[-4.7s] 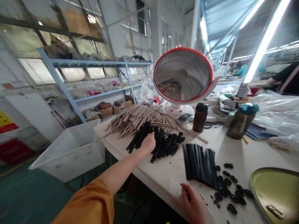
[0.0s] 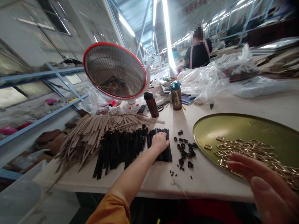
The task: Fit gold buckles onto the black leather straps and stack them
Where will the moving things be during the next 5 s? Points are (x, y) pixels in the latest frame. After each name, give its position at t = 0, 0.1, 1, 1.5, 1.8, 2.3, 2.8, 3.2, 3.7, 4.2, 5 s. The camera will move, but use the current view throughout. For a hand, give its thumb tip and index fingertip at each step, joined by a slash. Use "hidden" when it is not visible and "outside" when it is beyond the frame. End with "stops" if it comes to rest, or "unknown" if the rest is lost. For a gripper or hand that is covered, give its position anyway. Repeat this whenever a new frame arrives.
black leather strap: hidden hidden (180, 191) outside outside (189, 223) (170, 201) (170, 200) (169, 197) (168, 201) (205, 177)
black keeper loop: hidden hidden hidden hidden hidden hidden hidden hidden hidden (194, 152) (213, 170)
left hand: (169, 141)/(167, 137) (170, 142)/(166, 138) (179, 186)/(178, 184) (186, 223)/outside (186, 211)/(194, 208) (200, 210)/(208, 210) (176, 186)/(180, 180) (177, 182)/(181, 190) (175, 182)/(179, 189) (175, 189)/(178, 195) (202, 181)/(206, 183)

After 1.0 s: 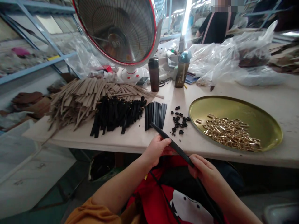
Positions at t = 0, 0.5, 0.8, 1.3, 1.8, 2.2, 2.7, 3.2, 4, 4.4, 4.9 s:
black leather strap: (172, 144) (171, 165) (176, 168) (173, 164) (162, 151) (162, 150) (161, 148) (160, 151) (191, 139) (187, 138) (183, 146)
black keeper loop: hidden hidden hidden hidden hidden hidden hidden (186, 123) (199, 135) (195, 136) (187, 144)
left hand: (172, 140)/(171, 139) (174, 161)/(179, 161) (175, 155)/(180, 155) (184, 156)/(189, 156) (169, 142)/(172, 139) (170, 139)/(171, 145) (168, 139)/(169, 145) (166, 144)/(168, 149) (188, 141)/(190, 143) (184, 140)/(185, 145) (184, 148)/(182, 153)
right hand: (189, 157)/(193, 170) (196, 150)/(196, 149) (194, 147)/(195, 146) (190, 141)/(191, 141) (210, 134)/(210, 133) (203, 123)/(201, 123) (188, 118)/(188, 120) (188, 126)/(186, 125) (195, 132)/(195, 134) (198, 133)/(195, 133) (189, 145)/(187, 142)

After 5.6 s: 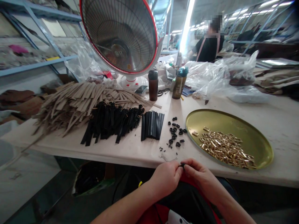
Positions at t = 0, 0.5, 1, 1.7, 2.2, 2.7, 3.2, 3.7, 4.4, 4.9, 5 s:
black leather strap: (180, 166) (177, 165) (183, 156) (178, 156) (181, 159) (178, 157) (177, 155) (179, 162) (171, 147) (166, 144) (164, 143)
black keeper loop: (183, 166) (179, 165) (178, 159) hidden hidden hidden hidden hidden hidden hidden hidden
gold buckle: hidden hidden hidden (202, 130) (176, 161) (178, 156) (176, 155) (177, 161) hidden hidden hidden
left hand: (182, 168)/(183, 173) (176, 171)/(178, 158) (178, 162)/(177, 149) (176, 157)/(176, 164) (176, 166)/(179, 168) (177, 159)/(175, 164) (176, 156)/(176, 162) (178, 163)/(177, 168) (172, 149)/(173, 152) (167, 144)/(167, 148) (167, 142)/(167, 146)
right hand: (185, 167)/(183, 165) (184, 164)/(182, 162) (182, 159)/(176, 159) (201, 133)/(200, 131) (180, 161)/(176, 155) (180, 153)/(180, 158) (179, 151)/(179, 157) (181, 162)/(181, 162) (184, 130)/(183, 132) (177, 124)/(177, 124) (176, 123)/(175, 123)

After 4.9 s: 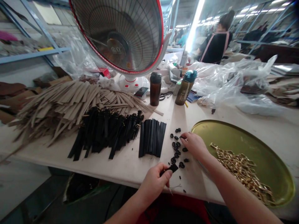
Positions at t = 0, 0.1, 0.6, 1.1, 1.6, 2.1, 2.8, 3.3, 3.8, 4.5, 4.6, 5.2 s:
black leather strap: (169, 170) (167, 170) (170, 171) (168, 176) (170, 178) (171, 182) (173, 185) (180, 190) (177, 188) (187, 218) (187, 220) (182, 207)
gold buckle: hidden hidden hidden hidden hidden hidden hidden hidden (177, 187) (186, 194) (187, 195) (196, 203)
black keeper loop: (181, 138) (181, 139) (179, 169) (183, 171) (179, 175) (180, 178) (182, 182) (185, 188) (181, 188) hidden hidden hidden
left hand: (171, 172)/(170, 176) (170, 169)/(170, 173) (171, 175)/(172, 176) (171, 179)/(172, 180) (174, 181)/(175, 180) (174, 187)/(175, 185) (176, 188)/(178, 186) (180, 196)/(181, 199) (175, 194)/(179, 183) (187, 219)/(182, 211) (188, 223)/(184, 214) (187, 221)/(182, 210)
right hand: (181, 139)/(180, 139) (181, 141)/(179, 139) (184, 168)/(176, 162) (187, 172)/(180, 165) (183, 178)/(182, 173) (186, 179)/(187, 177) (187, 184)/(186, 181) (188, 188)/(186, 182) (184, 187)/(180, 183) (191, 220)/(183, 218) outside/(184, 220) (191, 205)/(190, 195)

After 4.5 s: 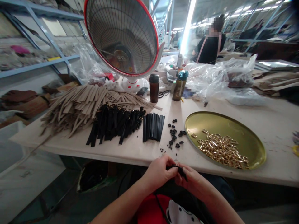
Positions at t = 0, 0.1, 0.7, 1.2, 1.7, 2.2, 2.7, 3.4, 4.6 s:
black leather strap: (178, 169) (178, 170) (175, 165) (176, 169) (177, 174) (176, 169) (176, 176) (177, 181) (178, 183)
gold buckle: (178, 158) (178, 158) (184, 161) hidden hidden hidden hidden hidden hidden
left hand: (177, 169)/(175, 167) (178, 171)/(176, 169) (177, 170)/(175, 168) (174, 173)/(177, 171) (176, 176)/(181, 176) (178, 174)/(177, 173) (173, 176)/(177, 177) (175, 179)/(179, 176) (178, 181)/(173, 191)
right hand: (179, 168)/(175, 170) (180, 170)/(175, 171) (180, 161)/(182, 160) (178, 168)/(180, 168) (180, 176)/(182, 178) (177, 168)/(178, 170) (178, 174)/(179, 175) (180, 180)/(181, 181) (180, 178)/(181, 182)

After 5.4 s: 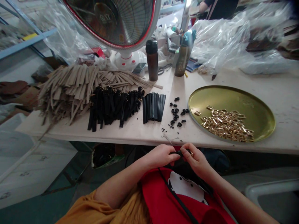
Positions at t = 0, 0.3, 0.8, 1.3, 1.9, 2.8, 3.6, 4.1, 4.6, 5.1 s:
black leather strap: (178, 154) (179, 153) (179, 157) (172, 159) (169, 157) (181, 153) (171, 160) (169, 165) (180, 155) (181, 147)
gold buckle: hidden hidden hidden hidden hidden hidden hidden hidden (192, 155) (184, 141)
left hand: (180, 158)/(177, 164) (181, 157)/(177, 163) (181, 158)/(179, 165) (183, 151)/(179, 153) (181, 149)/(179, 150) (187, 154)/(180, 152) (182, 153)/(179, 154) (181, 155)/(179, 159) (179, 159)/(178, 164) (179, 150)/(177, 155)
right hand: (182, 149)/(183, 154) (182, 149)/(183, 153) (182, 152)/(179, 150) (184, 146)/(186, 153) (183, 146)/(185, 152) (186, 143)/(186, 151) (184, 147)/(184, 154) (182, 151)/(184, 159) (183, 148)/(181, 151) (185, 142)/(182, 141)

